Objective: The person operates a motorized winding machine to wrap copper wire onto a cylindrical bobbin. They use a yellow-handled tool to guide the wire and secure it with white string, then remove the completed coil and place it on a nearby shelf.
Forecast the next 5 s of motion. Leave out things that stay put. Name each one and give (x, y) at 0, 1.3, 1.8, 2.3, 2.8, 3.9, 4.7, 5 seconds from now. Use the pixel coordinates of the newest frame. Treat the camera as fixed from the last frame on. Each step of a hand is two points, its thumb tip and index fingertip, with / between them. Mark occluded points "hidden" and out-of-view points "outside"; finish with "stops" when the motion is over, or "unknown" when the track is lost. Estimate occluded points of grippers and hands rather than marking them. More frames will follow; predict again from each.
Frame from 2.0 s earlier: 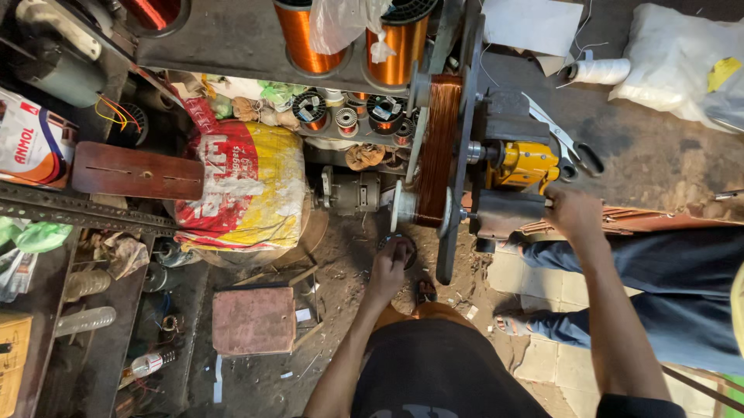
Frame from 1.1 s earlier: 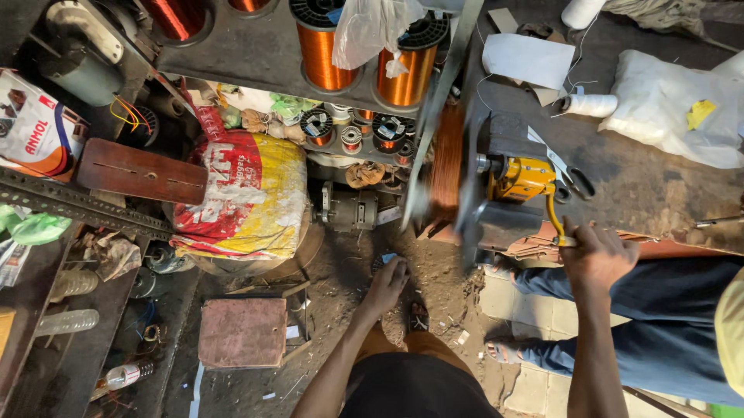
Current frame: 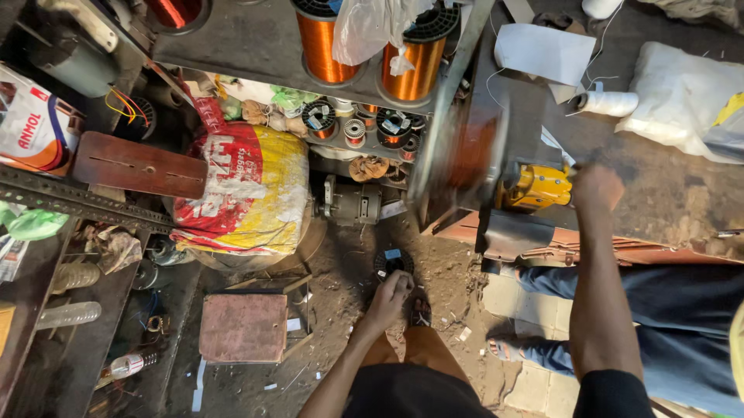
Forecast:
yellow crank handle: (571, 173) (576, 180) (579, 230) (587, 169) (557, 211) (565, 198) (592, 174) (571, 184)
winding former with copper coil: (467, 160) (475, 161) (459, 160) (453, 170) (455, 160) (468, 158) (454, 175) (457, 155)
right hand: (574, 173)/(574, 165) (574, 179)/(576, 174) (612, 233)/(606, 251) (599, 156)/(610, 149) (568, 222)/(563, 222) (568, 204)/(564, 198) (612, 157)/(612, 153) (557, 185)/(573, 186)

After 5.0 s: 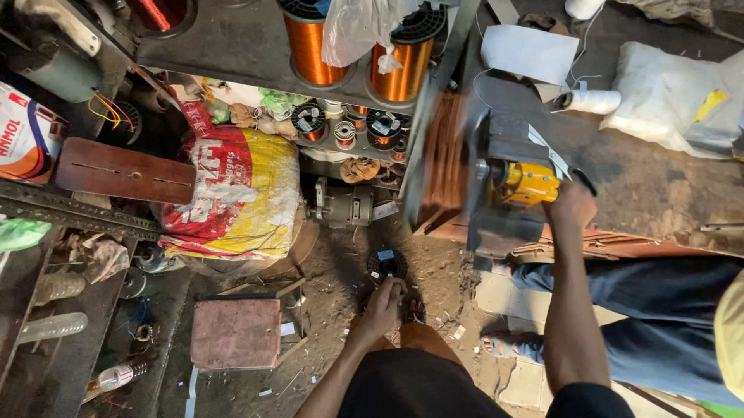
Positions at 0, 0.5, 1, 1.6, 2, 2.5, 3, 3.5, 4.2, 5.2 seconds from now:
yellow crank handle: (556, 188) (575, 233) (556, 164) (569, 227) (563, 167) (544, 211) (582, 187) (541, 194) (579, 180) (585, 211)
winding former with copper coil: (444, 163) (444, 175) (440, 162) (453, 164) (446, 169) (451, 152) (451, 172) (444, 159) (438, 171) (453, 182)
right hand: (542, 189)/(557, 190) (616, 225)/(607, 250) (560, 162)/(566, 154) (602, 223)/(596, 240) (576, 158)/(583, 148) (554, 221)/(553, 225) (613, 172)/(610, 170) (543, 199)/(548, 194) (607, 161)/(608, 156) (632, 197)/(622, 207)

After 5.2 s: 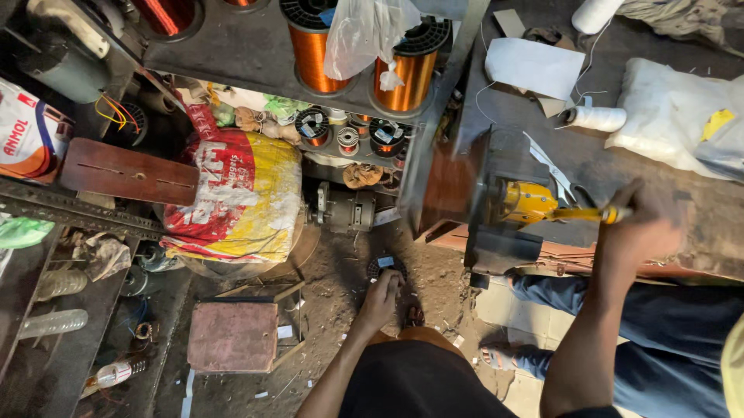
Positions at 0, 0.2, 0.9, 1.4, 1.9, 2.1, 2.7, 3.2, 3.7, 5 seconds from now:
yellow crank handle: (584, 214) (582, 184) (559, 236) (569, 177) (537, 210) (542, 223) (579, 204) (569, 172) (551, 190) (547, 210)
winding former with copper coil: (451, 183) (452, 181) (444, 167) (452, 181) (445, 169) (442, 175) (435, 182) (439, 193) (437, 184) (441, 160)
left hand: (397, 278)/(401, 280) (397, 280)/(402, 283) (397, 285)/(401, 287) (395, 283)/(401, 285) (395, 282)/(400, 284) (395, 281)/(401, 285) (395, 279)/(402, 281) (397, 273)/(403, 275) (401, 267)/(407, 269) (398, 267)/(401, 262)
right hand: (631, 200)/(621, 210) (605, 168)/(607, 159) (586, 238)/(579, 254) (578, 164)/(586, 156) (547, 225)/(539, 217) (549, 236)/(547, 230) (619, 196)/(619, 212) (591, 156)/(594, 159) (540, 187)/(551, 192) (545, 241)/(550, 223)

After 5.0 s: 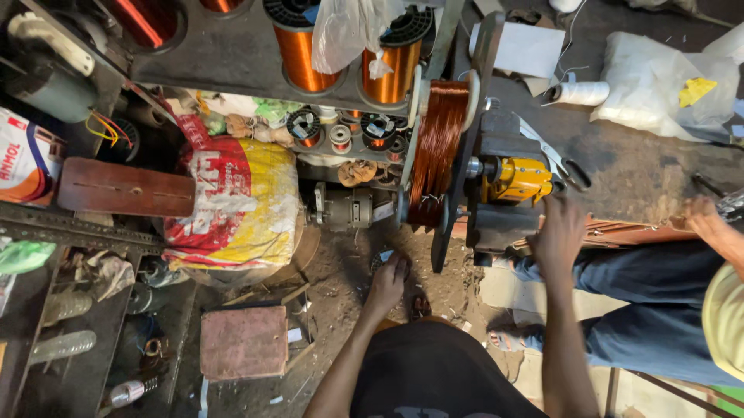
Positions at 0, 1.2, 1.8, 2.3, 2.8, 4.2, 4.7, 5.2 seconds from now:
yellow crank handle: (544, 195) (561, 207) stops
winding former with copper coil: (437, 153) (453, 150) stops
white string: (460, 86) (460, 86) (460, 86) (476, 98) (547, 77) (440, 205) (441, 195) (437, 202)
small black wire guide: hidden (402, 192) (409, 199) (422, 210) (417, 211) (408, 215) (403, 215) hidden
left hand: (402, 260)/(404, 256) (423, 182)/(417, 169) (429, 190)/(423, 181) (438, 200)/(432, 193) (437, 203)/(431, 196) (433, 215)/(418, 183) (430, 210)/(424, 181) (428, 201)/(431, 182)
right hand: (543, 226)/(548, 208) (404, 286)/(396, 278) (618, 170)/(614, 165) (520, 101)/(523, 93) (604, 67)/(609, 52) (467, 196)/(450, 184) (462, 178)/(447, 163) (454, 201)/(444, 186)

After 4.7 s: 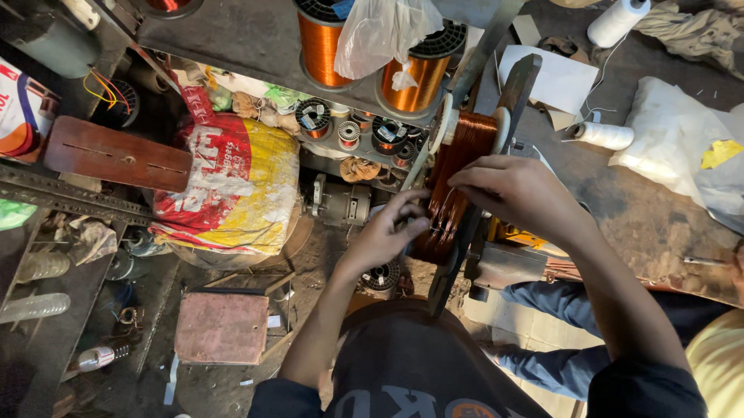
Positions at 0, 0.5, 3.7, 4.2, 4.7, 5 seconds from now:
white string: (442, 203) (439, 205) (575, 123) (568, 126) (481, 185) (470, 184)
small black wire guide: (401, 224) hidden hidden hidden (429, 226) (429, 228)
right hand: (469, 199)/(455, 181) (456, 221)/(449, 204) (467, 205)/(460, 185) (461, 201)/(461, 175) (465, 210)/(457, 195) (471, 225)/(463, 202)

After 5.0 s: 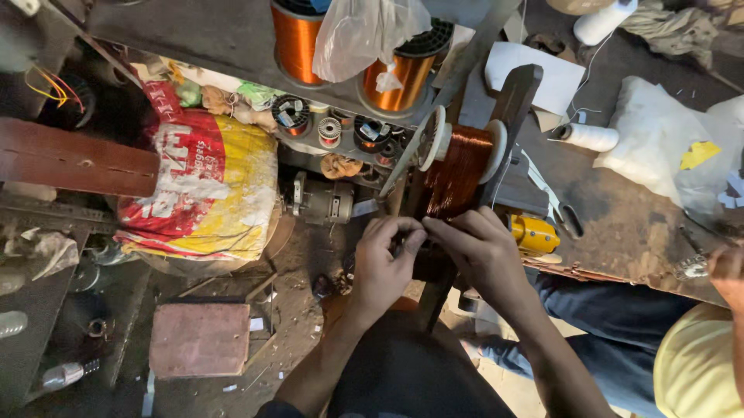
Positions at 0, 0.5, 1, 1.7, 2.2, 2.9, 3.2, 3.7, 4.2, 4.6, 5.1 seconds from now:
black-handled scissors: (550, 195) (550, 195) (550, 195) (550, 195) (550, 195) (550, 195) (550, 195) (559, 208) (557, 347) (420, 341) (415, 331)
white string: (423, 221) (433, 219) (432, 220) (443, 231) (429, 218) (441, 254) (452, 233) (464, 230) (457, 215) (459, 224) (454, 230)
small black wire guide: (396, 245) hidden hidden hidden hidden hidden hidden (395, 271) hidden hidden hidden
left hand: (425, 233)/(418, 224) (426, 227)/(424, 211) (430, 228)/(425, 210) (439, 234)/(431, 222) (382, 209)/(372, 187) (421, 268)/(431, 249) (412, 254)/(411, 246) (414, 255)/(411, 247) (414, 247)/(409, 236) (411, 251)/(409, 241) (409, 252)/(409, 245)
right hand: (438, 241)/(429, 219) (441, 228)/(441, 217) (439, 227)/(444, 214) (444, 233)/(446, 223) (452, 232)/(454, 220) (449, 279)/(447, 261) (566, 181)/(565, 172) (566, 237)/(572, 230) (544, 352)/(530, 332) (417, 411)/(395, 364) (412, 390)/(391, 343)

